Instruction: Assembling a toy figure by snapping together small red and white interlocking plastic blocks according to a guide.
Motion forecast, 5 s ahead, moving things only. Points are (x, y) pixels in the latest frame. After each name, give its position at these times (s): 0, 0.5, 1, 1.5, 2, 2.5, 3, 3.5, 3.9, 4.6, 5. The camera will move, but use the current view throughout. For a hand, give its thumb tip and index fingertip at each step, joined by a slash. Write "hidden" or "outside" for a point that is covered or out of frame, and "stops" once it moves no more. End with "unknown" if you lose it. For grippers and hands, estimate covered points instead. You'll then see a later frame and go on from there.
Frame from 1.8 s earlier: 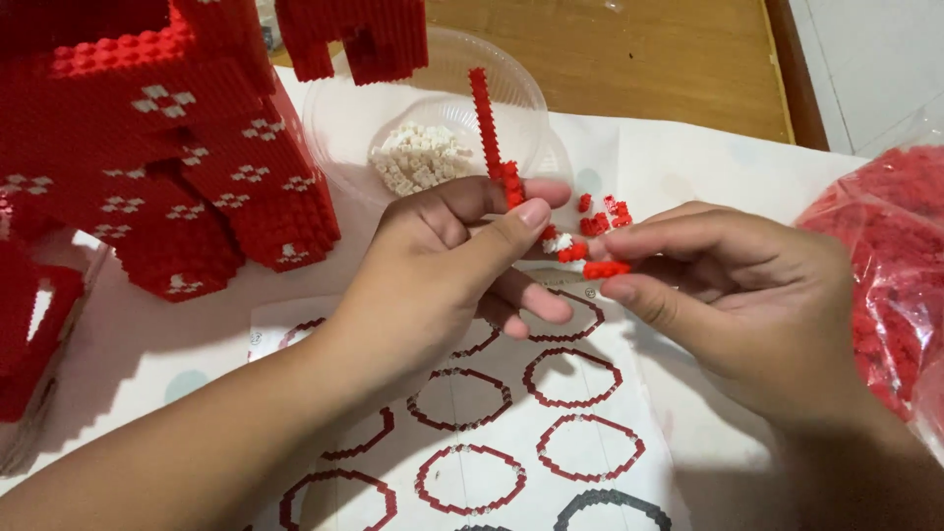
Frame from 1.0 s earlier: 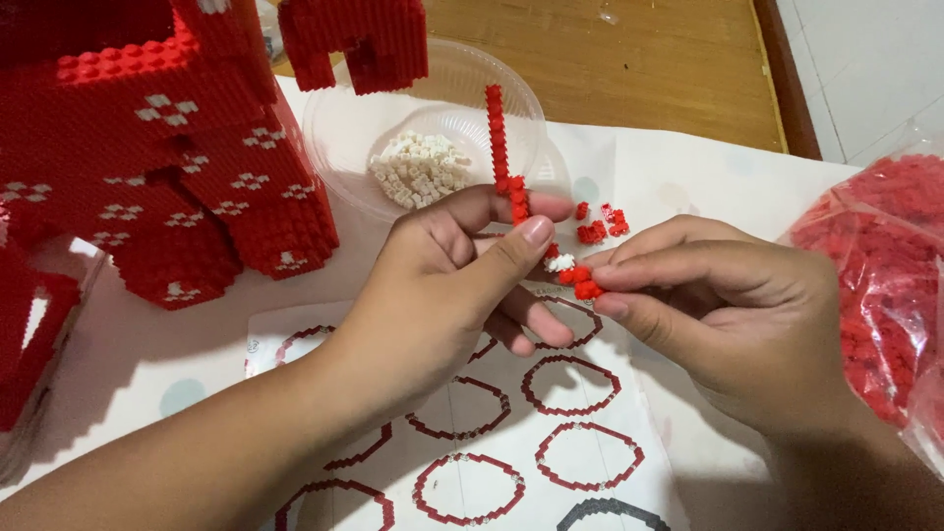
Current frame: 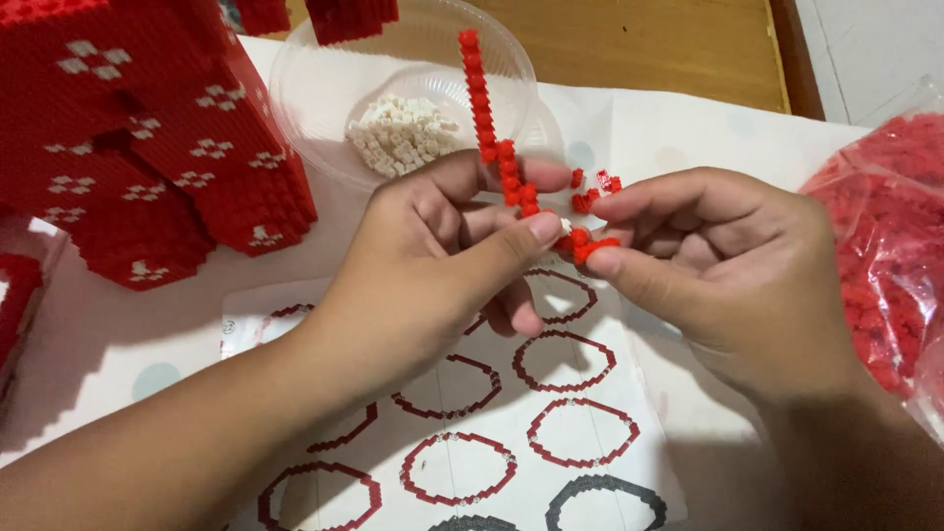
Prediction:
red and white stepped block strip: (516, 192) (523, 197) (523, 197) (524, 202) (523, 198) (521, 200) (521, 201) (504, 173) (527, 202) (508, 192) (484, 163)
long red block: (597, 249) (601, 255) (603, 256) (590, 268) (592, 269) (589, 267) (589, 268) (597, 235) (587, 255) (575, 254) (556, 217)
left hand: (552, 224)/(562, 183) (560, 232)/(571, 193) (563, 232)/(577, 201) (562, 222)/(590, 212) (558, 225)/(588, 212) (551, 222)/(587, 210) (551, 221)/(588, 215) (535, 192)/(570, 179) (570, 247)/(580, 207) (559, 238)/(535, 141) (533, 203)/(519, 125)
right hand: (589, 263)/(608, 209) (589, 272)/(596, 220) (593, 267)/(595, 227) (590, 271)/(601, 238) (594, 274)/(607, 248) (594, 275)/(607, 252) (592, 274)/(605, 252) (624, 255)/(606, 249) (594, 262)/(592, 266) (598, 258)/(599, 255) (660, 186)/(649, 190)

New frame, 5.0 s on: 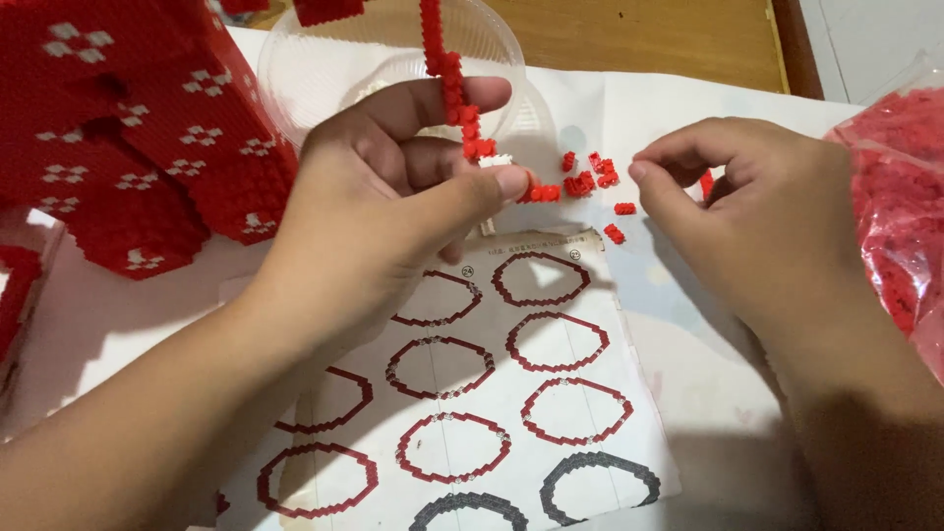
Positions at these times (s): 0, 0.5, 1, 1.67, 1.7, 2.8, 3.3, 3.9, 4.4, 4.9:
red and white stepped block strip: (472, 140) (466, 159) (459, 176) (464, 177) (462, 176) (466, 185) stops
long red block: (544, 193) (555, 215) (556, 214) (567, 208) (566, 205) hidden hidden hidden hidden hidden
small red block: (624, 208) (622, 215) (589, 209) (595, 214) (594, 213) (585, 225) (586, 231) (582, 229) (583, 230) (571, 214)
left hand: (520, 178)/(506, 102) (523, 200)/(515, 175) (539, 216)/(519, 198) (548, 207)/(531, 190) (549, 207)/(530, 189) (545, 218)/(526, 189) (546, 217)/(528, 196) (543, 219)/(523, 201) (549, 224)/(531, 202) (545, 216)/(546, 182)
right hand: (651, 164)/(640, 168) (637, 216)/(622, 216) (586, 234)/(592, 180) (596, 234)/(602, 186) (595, 235)/(604, 186) (580, 249)/(589, 204) (583, 252)/(590, 211) (573, 260)/(584, 211) (574, 258)/(587, 214) (576, 234)/(580, 181)

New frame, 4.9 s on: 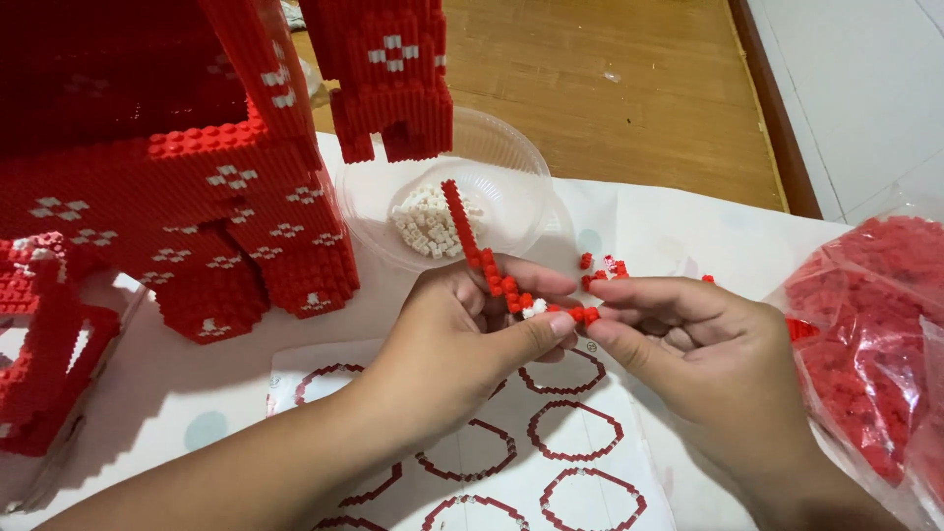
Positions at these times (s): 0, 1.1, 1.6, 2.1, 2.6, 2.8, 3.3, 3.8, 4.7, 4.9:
red and white stepped block strip: (506, 288) (507, 299) (493, 277) (494, 291) (500, 291) (502, 288) (485, 277) (496, 277) stops
small red block: (590, 316) (596, 333) (587, 321) (590, 331) (594, 341) (589, 339) (579, 335) (569, 331) (582, 315) (583, 322)
red block: hidden hidden hidden hidden hidden hidden hidden (735, 303) (639, 294) (630, 327)
left hand: (570, 320)/(570, 289) (578, 337)/(582, 307) (553, 305)/(547, 276) (571, 336)/(514, 301) (580, 337)/(556, 267) (584, 351)/(552, 275) (566, 320)/(503, 289) (552, 312)/(523, 282) (552, 295)/(542, 264) (556, 302)/(547, 268)
right hand: (595, 334)/(599, 288) (598, 347)/(608, 319) (593, 344)/(592, 291) (580, 356)/(583, 324) (593, 350)/(602, 320) (592, 349)/(597, 324) (676, 277)/(676, 250) (739, 282)/(746, 307) (634, 314)/(641, 296) (634, 343)/(632, 310)

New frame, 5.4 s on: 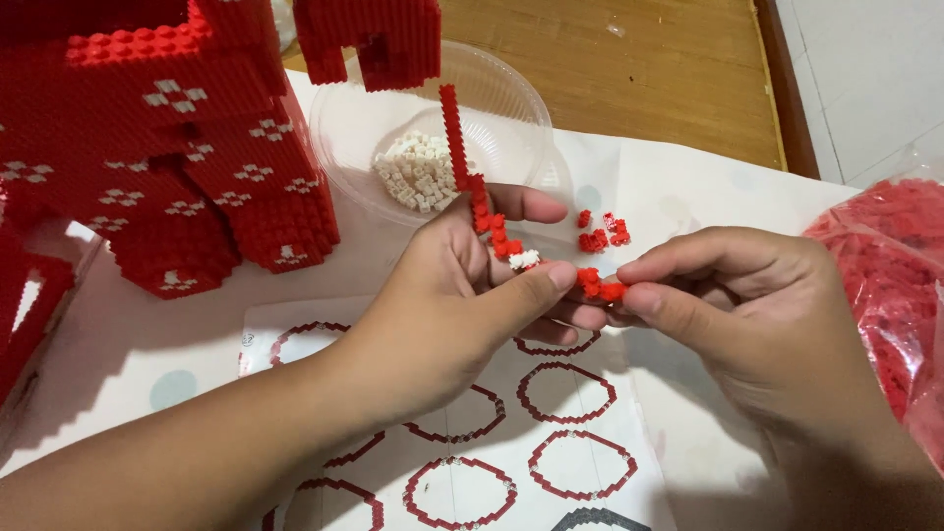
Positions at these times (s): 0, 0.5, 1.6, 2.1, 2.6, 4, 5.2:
red block: (614, 292) (612, 295) (607, 299) (607, 302) (602, 306) (605, 315) (597, 305)
left hand: (564, 268)/(563, 222) (566, 272)/(566, 223) (568, 278)/(571, 230) (571, 279)/(571, 232) (578, 287)/(575, 234) (585, 309)/(551, 238) (576, 294)/(553, 231)
right hand: (625, 295)/(625, 276) (625, 303)/(623, 281) (611, 308)/(618, 289) (611, 306)/(627, 295) (605, 314)/(621, 304) (622, 315)/(607, 343) (614, 308)/(603, 336)

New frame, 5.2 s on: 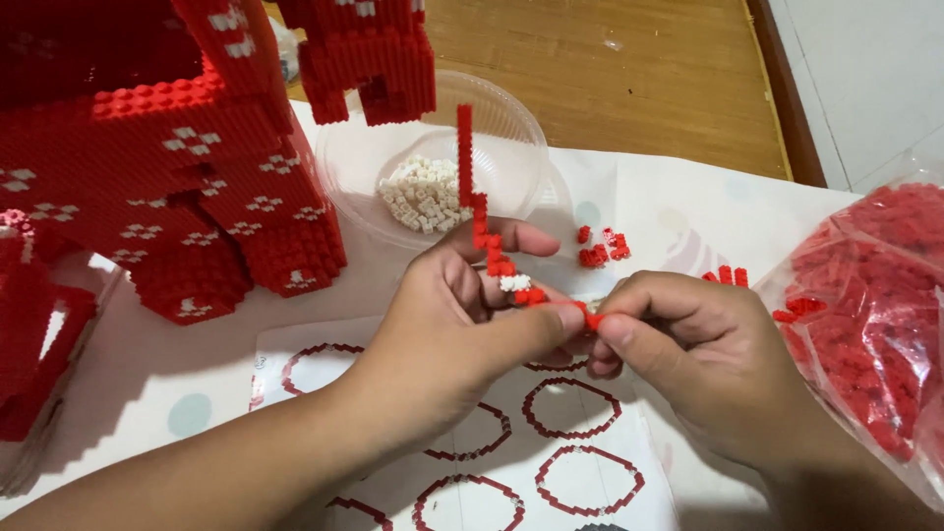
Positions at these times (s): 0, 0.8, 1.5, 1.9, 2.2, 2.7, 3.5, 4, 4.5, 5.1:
red and white stepped block strip: (496, 258) (495, 246) (503, 234) (455, 191) (449, 187) (462, 202) (471, 218) (489, 226) (499, 234) (498, 234)
red block: (594, 322) (609, 296) (575, 304) (537, 240) (534, 236) (542, 254) (551, 280) (567, 299) (575, 308) (572, 307)
left hand: (571, 313)/(549, 251) (562, 287)/(550, 234) (546, 269)/(562, 253) (488, 203)/(502, 195) (484, 194)/(493, 193) (493, 218)/(507, 209) (508, 234)/(499, 237) (551, 278)/(526, 238) (553, 281)/(545, 287) (523, 259)/(548, 246)
right hand: (611, 324)/(602, 351) (630, 302)/(588, 322) (587, 305)/(567, 259) (525, 355)/(508, 332) (527, 359)/(494, 293) (494, 374)/(464, 330) (607, 283)/(596, 271) (599, 309)/(616, 284) (578, 334)/(595, 297) (578, 324)/(595, 292)

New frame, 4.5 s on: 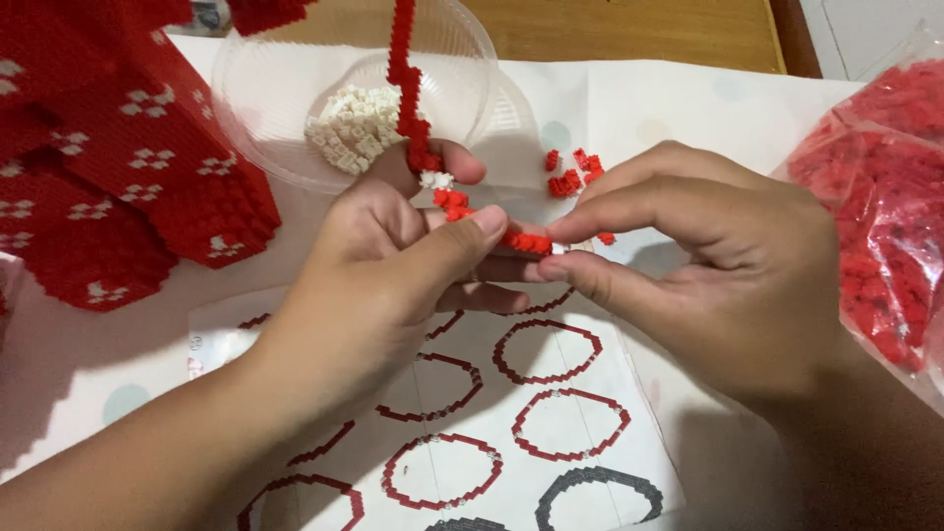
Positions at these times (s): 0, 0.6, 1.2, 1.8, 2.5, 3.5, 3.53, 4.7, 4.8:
red and white stepped block strip: (428, 162) (429, 164) (416, 153) (412, 159) (418, 163) (425, 157) (424, 156) (433, 174) (447, 182)
red block: (529, 243) (526, 243) (524, 224) (527, 222) (524, 230) (528, 232) (527, 231) (553, 221) (583, 215)
small white block: (559, 248) (558, 245) (566, 226) (560, 224) (547, 231) (558, 235) (557, 235) (596, 217) (625, 206)
left hand: (498, 213)/(494, 222) (460, 191)/(494, 172) (448, 178)/(470, 167) (482, 198)/(467, 175) (488, 209)/(479, 180) (489, 205)/(493, 170) (490, 205)/(492, 172) (481, 179)/(518, 187) (467, 176)/(517, 187)
right hand: (534, 274)/(548, 226) (534, 261)/(549, 221) (563, 236)/(577, 206) (559, 233)/(574, 210) (547, 237)/(549, 225) (555, 237)/(567, 226) (556, 236)/(567, 226) (582, 236)/(577, 198) (607, 228)/(605, 193)

